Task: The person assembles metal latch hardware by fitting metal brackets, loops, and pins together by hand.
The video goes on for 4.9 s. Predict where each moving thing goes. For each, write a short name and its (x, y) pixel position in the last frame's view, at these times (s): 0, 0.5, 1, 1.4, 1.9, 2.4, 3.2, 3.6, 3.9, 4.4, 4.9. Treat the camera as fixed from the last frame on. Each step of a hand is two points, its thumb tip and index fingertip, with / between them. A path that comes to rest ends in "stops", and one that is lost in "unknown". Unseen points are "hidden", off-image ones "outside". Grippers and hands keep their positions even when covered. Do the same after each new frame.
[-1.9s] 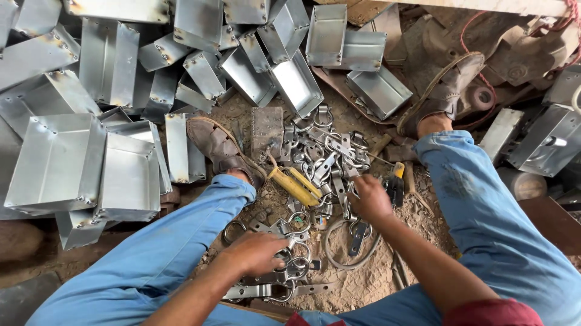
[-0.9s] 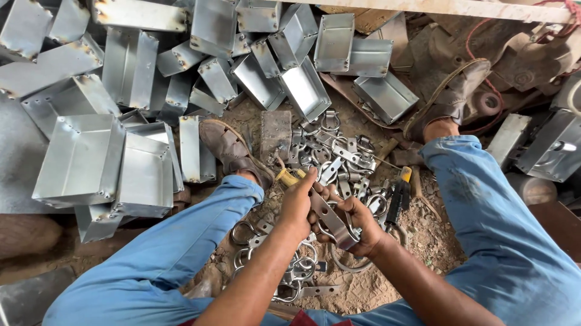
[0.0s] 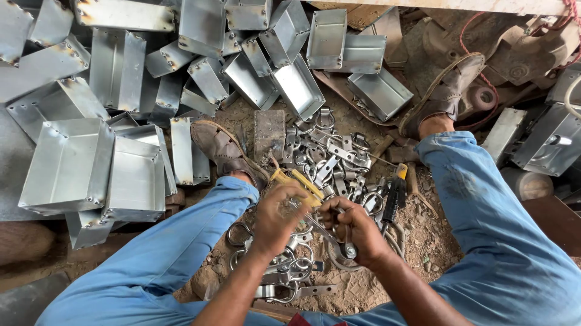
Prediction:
steel hasp latch with ring: (329, 235) (333, 262) (320, 230) (311, 239) (274, 262) stops
steel hasp latch with ring: hidden hidden hidden hidden hidden (357, 193) (322, 203) (324, 209) (326, 230) (330, 245) (329, 262)
left hand: (305, 209)/(303, 204) (320, 278)/(310, 266) (312, 240)/(284, 253) (298, 246)/(280, 246) (287, 252)/(281, 238) (302, 241)/(298, 221) (315, 227)/(313, 238) (316, 228)/(311, 236) (311, 226)/(316, 225) (295, 245)/(280, 248) (308, 294)/(284, 293)
right hand: (342, 220)/(327, 212) (356, 273)/(323, 242) (328, 223)/(340, 216) (320, 230)/(324, 231) (349, 207)/(336, 198) (351, 202)/(353, 198) (304, 216)/(335, 183) (309, 220)/(329, 186) (326, 249)/(327, 208) (332, 259)/(321, 225) (355, 255)/(335, 251)

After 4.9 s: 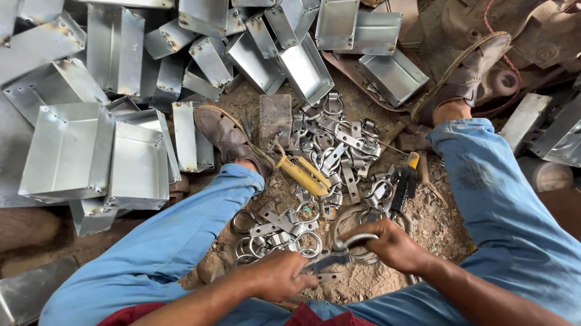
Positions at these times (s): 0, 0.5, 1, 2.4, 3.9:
steel hasp latch with ring: (338, 254) (294, 243) (286, 258) hidden hidden
steel hasp latch with ring: hidden hidden (374, 188) (314, 225) (284, 255)
left hand: (316, 286)/(291, 284) (272, 226)/(272, 200) (281, 233)/(284, 212) (308, 188)/(326, 197) (286, 188)/(277, 173)
right hand: (365, 247)/(343, 243) (317, 239)/(304, 232) (365, 204)/(360, 183) (316, 258)/(318, 183) (314, 236)/(316, 246)

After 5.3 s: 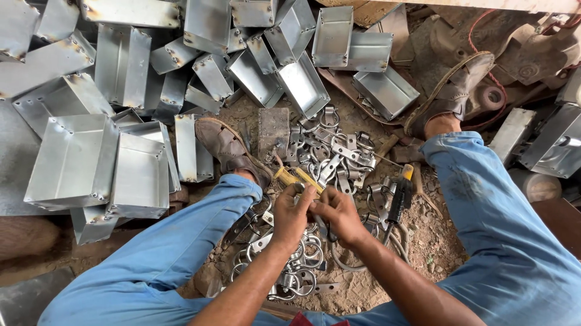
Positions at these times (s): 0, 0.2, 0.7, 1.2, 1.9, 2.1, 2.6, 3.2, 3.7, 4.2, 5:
steel hasp latch with ring: (320, 217) (327, 223) (335, 214) (311, 178) (281, 210) (288, 225) (295, 224) hidden hidden hidden hidden
steel hasp latch with ring: hidden hidden hidden hidden hidden hidden hidden (369, 140) (328, 192) (324, 160) (325, 211)
left hand: (311, 191)/(313, 196) (313, 189)/(313, 192) (328, 215)/(309, 195) (310, 178)/(285, 169) (267, 232)/(254, 228) (293, 247)/(273, 241) (303, 237)/(281, 245) (339, 207)/(325, 194) (319, 167)/(322, 172) (326, 185)/(318, 180) (295, 211)/(314, 200)
right hand: (311, 205)/(315, 203) (326, 207)/(311, 195) (341, 206)/(319, 196) (331, 152)/(328, 150) (301, 178)/(300, 184) (295, 200)/(292, 208) (298, 204)/(298, 216) (373, 152)/(371, 152) (330, 200)/(328, 191) (315, 163)/(328, 139) (328, 235)/(319, 199)

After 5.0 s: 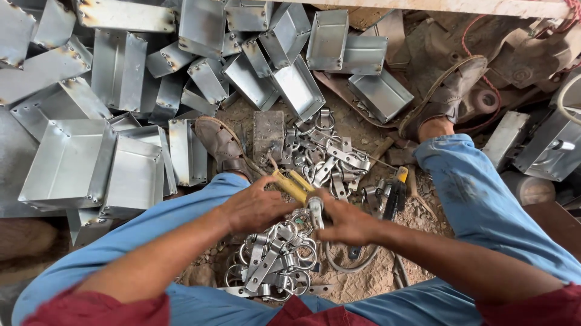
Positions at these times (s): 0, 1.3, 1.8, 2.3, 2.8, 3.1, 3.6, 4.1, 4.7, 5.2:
steel hasp latch with ring: hidden (340, 147) (336, 144) (314, 166) (303, 170) (306, 172) (276, 177) hidden hidden hidden
steel hasp latch with ring: hidden hidden hidden hidden hidden hidden hidden hidden (338, 161) (326, 177)
left hand: (286, 214)/(306, 203) (306, 214)/(310, 190) (332, 188)/(313, 145) (314, 188)/(306, 160) (303, 191)/(301, 164) (304, 192)/(305, 166) (250, 137)/(258, 144) (263, 141)/(261, 146) (293, 163)/(292, 164) (333, 192)/(328, 178)
right hand: (317, 238)/(310, 202) (338, 167)/(338, 148) (341, 147)/(345, 138) (320, 159)/(309, 143) (314, 174)/(317, 162) (322, 176)/(325, 169) (289, 200)/(302, 209) (302, 239)/(306, 235) (333, 174)/(330, 162) (328, 184)/(331, 180)

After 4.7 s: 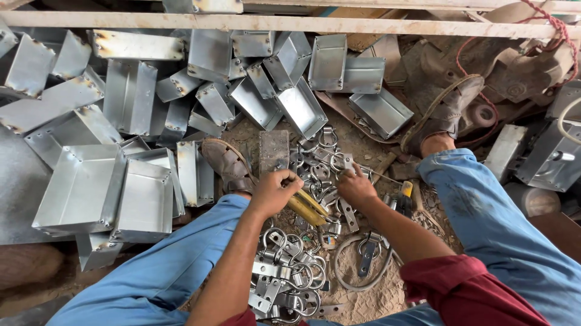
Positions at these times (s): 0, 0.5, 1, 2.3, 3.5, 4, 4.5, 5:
steel hasp latch with ring: (343, 179) (334, 197) (309, 194) hidden hidden hidden hidden hidden
steel hasp latch with ring: hidden hidden hidden (321, 190) (344, 189) (337, 216) (319, 256) hidden
left hand: (301, 184)/(300, 184) (341, 211)/(335, 198) (302, 182)/(303, 170) (291, 178)/(282, 181) (329, 220)/(328, 208) (304, 227)/(312, 220) (285, 215)/(291, 223) (295, 217)/(296, 197)
right hand: (339, 193)/(335, 181) (337, 204)/(339, 200) (327, 197)/(331, 189) (313, 198)/(313, 197) (332, 191)/(359, 171) (334, 237)/(345, 198) (328, 289)/(318, 246) (324, 254)/(316, 251)

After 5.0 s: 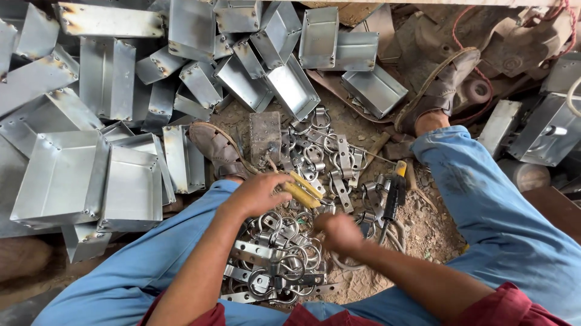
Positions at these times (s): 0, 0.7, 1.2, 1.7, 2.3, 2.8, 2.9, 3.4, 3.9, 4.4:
steel hasp latch with ring: hidden (332, 194) (342, 176) (298, 232) (281, 213) hidden hidden hidden hidden hidden
steel hasp latch with ring: hidden hidden (348, 197) (348, 197) (342, 189) (335, 191) (334, 207) (301, 212) (286, 231) (284, 278)
left hand: (291, 198)/(292, 178) (300, 215)/(303, 198) (342, 205)/(330, 175) (298, 247)/(293, 230) (280, 221)/(272, 207) (333, 226)/(313, 176) (340, 228)/(323, 180) (281, 203)/(276, 192) (242, 182)/(239, 184) (289, 188)/(282, 189)
right hand: (320, 234)/(313, 231) (331, 227)/(323, 195) (336, 186)/(344, 162) (354, 185)/(359, 179) (341, 203)/(352, 192) (355, 187)/(354, 195) (345, 197)/(339, 205) (332, 206)/(321, 216) (318, 233)/(305, 238) (341, 173)/(346, 167)

